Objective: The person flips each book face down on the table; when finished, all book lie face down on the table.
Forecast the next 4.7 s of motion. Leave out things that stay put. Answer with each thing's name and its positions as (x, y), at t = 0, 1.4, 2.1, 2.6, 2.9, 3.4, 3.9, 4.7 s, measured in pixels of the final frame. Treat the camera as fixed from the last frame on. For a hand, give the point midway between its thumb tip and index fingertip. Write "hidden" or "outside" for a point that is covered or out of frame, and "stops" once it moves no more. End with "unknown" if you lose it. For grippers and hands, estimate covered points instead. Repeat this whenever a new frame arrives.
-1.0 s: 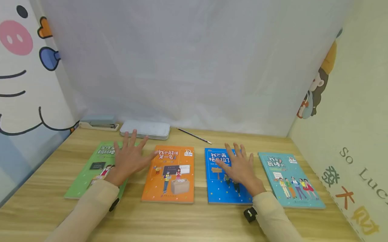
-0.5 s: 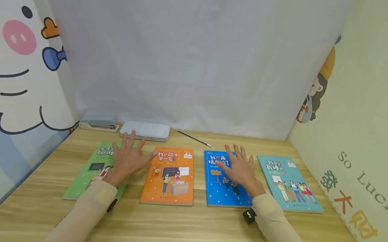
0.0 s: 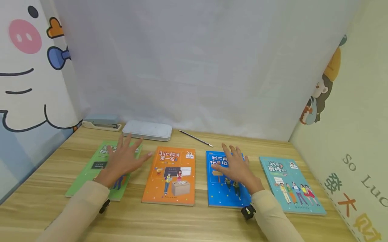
green book: (102, 169) (102, 169) (102, 169) (102, 169) (102, 169) (102, 169) (102, 169) (111, 166)
left hand: (147, 144) (121, 170) (116, 178) (114, 180) stops
right hand: (214, 152) (153, 142) (135, 146) (134, 144) (134, 143) (135, 138) (136, 135) (137, 142)

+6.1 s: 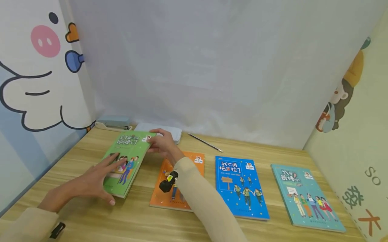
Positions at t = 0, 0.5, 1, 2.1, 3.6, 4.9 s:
green book: (119, 161) (118, 154) (129, 149) (137, 142) (132, 134) (131, 137)
left hand: (124, 175) (132, 170) (134, 166) (127, 149) (116, 133) (112, 128)
right hand: (148, 135) (152, 130) (155, 130) (157, 122) (163, 120) (164, 128)

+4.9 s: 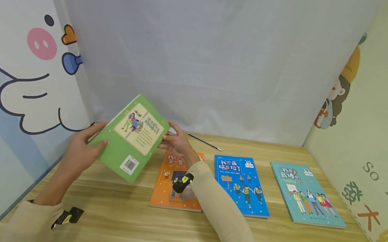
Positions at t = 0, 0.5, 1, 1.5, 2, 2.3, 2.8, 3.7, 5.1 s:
green book: (130, 138) (132, 143) (130, 150) (127, 160) (123, 168) (121, 170) stops
left hand: (110, 129) (114, 136) (113, 146) (110, 158) (105, 165) (104, 169) (103, 170) (113, 167) (171, 193)
right hand: (162, 128) (163, 130) (161, 131) (158, 138) (153, 146) (151, 149) (150, 149) (170, 138) (196, 145)

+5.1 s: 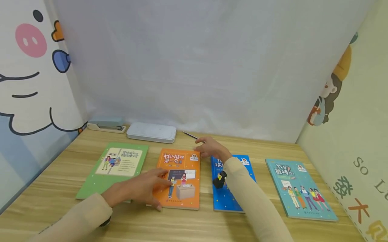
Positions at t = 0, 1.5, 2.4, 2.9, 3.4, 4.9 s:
orange book: (177, 177) (177, 177) (177, 178) (176, 177) (177, 172) (176, 152)
right hand: (192, 144) (192, 141) (190, 150) (191, 147) (193, 142) (199, 129)

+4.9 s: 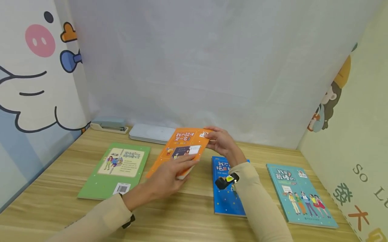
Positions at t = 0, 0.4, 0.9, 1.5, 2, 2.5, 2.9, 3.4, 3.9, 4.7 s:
orange book: (180, 152) (187, 145) (190, 145) (184, 146) (182, 146) (184, 143) (177, 143) (175, 144) (176, 146) (174, 155)
left hand: (194, 166) (188, 160) (183, 155) (176, 147) (171, 138) (169, 135) (162, 133) (155, 132) (158, 133) (163, 139)
right hand: (201, 131) (201, 131) (201, 131) (201, 130) (202, 128) (202, 131) (199, 136) (195, 140) (197, 142) (197, 144)

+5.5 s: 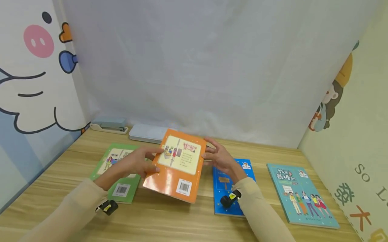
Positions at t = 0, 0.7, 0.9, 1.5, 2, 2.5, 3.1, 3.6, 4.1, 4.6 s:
orange book: (176, 165) (176, 179) stops
left hand: (162, 158) (163, 175) (163, 176) (162, 177) (162, 176) (162, 179) (179, 172) (208, 185) (221, 198) (221, 201)
right hand: (200, 144) (196, 153) (195, 155) (195, 157) (195, 157) (197, 157) (220, 151) (242, 154) (244, 157) (240, 156)

